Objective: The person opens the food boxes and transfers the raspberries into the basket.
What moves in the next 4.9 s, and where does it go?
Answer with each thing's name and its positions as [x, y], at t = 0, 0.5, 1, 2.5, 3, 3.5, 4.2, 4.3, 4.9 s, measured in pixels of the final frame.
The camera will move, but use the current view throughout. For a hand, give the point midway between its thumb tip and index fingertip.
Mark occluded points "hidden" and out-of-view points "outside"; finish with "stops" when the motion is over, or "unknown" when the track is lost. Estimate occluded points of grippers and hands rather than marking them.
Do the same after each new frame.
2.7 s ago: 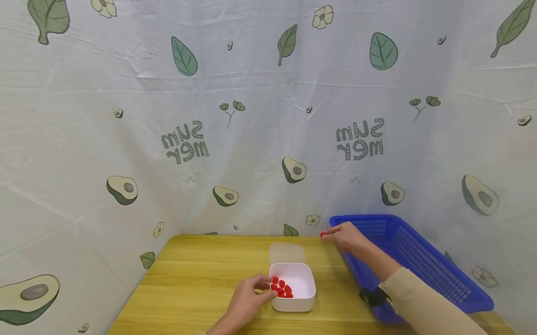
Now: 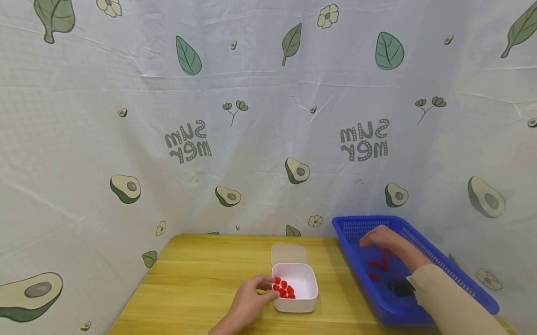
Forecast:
right hand: [373, 246] [348, 240] [325, 246] [296, 272] [293, 277] [289, 282] stops

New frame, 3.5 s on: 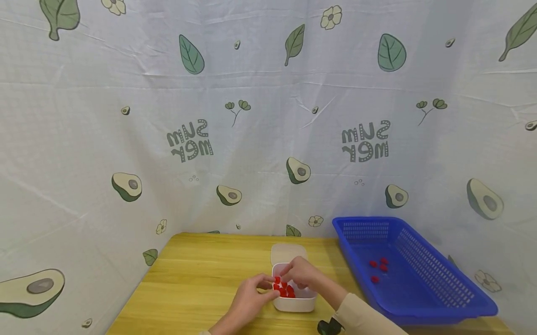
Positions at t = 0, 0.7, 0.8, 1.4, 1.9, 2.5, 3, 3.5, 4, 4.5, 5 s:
red raspberry: [278, 280] [278, 280] [278, 280] [277, 281] [277, 281] [277, 280] [278, 273] [285, 260] [300, 249] [319, 239] [342, 233]
right hand: [289, 281] [290, 283] [290, 283] [288, 284] [289, 284] [288, 284] [290, 276] [297, 264] [311, 252] [332, 242] [355, 235]

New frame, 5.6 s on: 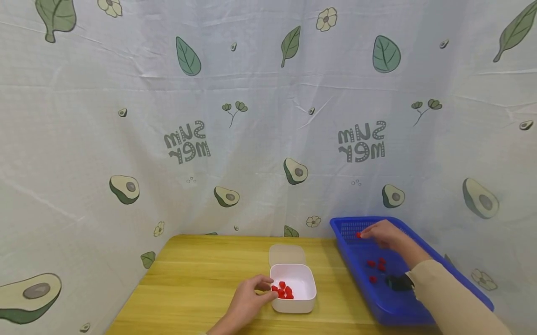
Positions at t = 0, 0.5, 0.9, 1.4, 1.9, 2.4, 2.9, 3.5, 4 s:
red raspberry: [358, 235] [368, 244] [377, 256] [377, 265] [377, 275] stops
right hand: [374, 239] [387, 247] [397, 259] unknown

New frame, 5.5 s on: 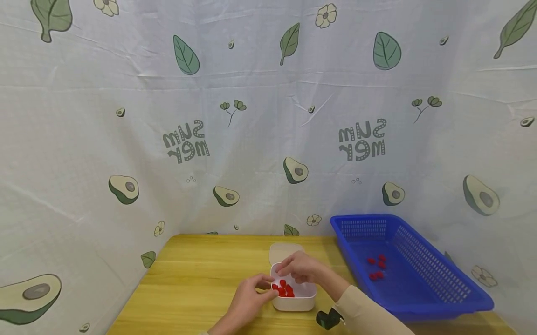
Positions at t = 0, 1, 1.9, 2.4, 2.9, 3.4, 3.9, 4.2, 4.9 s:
red raspberry: [275, 288] [275, 288] [275, 288] [276, 288] [276, 287] [277, 285] [281, 275] [285, 266] [311, 239]
right hand: [287, 276] [283, 284] [284, 288] [285, 288] [286, 287] [287, 285] [290, 275] [295, 266] [322, 240]

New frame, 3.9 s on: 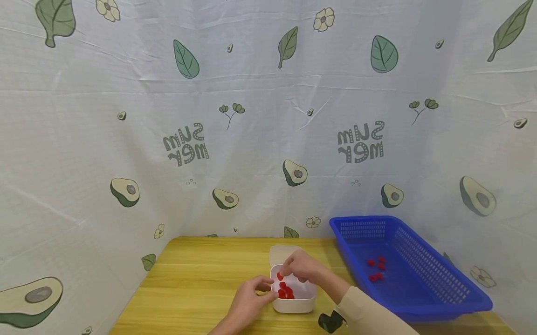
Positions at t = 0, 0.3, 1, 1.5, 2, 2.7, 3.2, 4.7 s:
red raspberry: [280, 276] [284, 267] [310, 240] [334, 231] [350, 231] [364, 241] [369, 252] [368, 259]
right hand: [290, 277] [295, 268] [321, 241] [344, 232] [362, 234] [385, 241] [391, 251] [349, 234]

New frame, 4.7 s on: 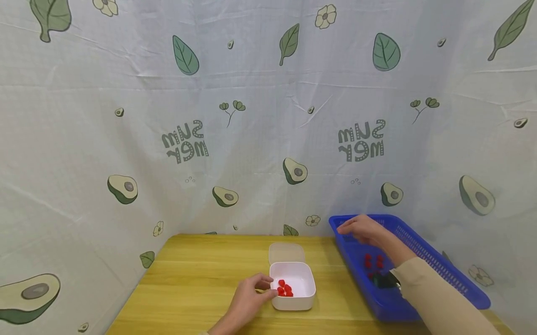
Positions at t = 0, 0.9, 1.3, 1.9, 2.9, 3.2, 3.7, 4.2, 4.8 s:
right hand: [349, 233] [312, 245] [301, 254] [293, 265] [286, 278] [287, 281] [289, 286] stops

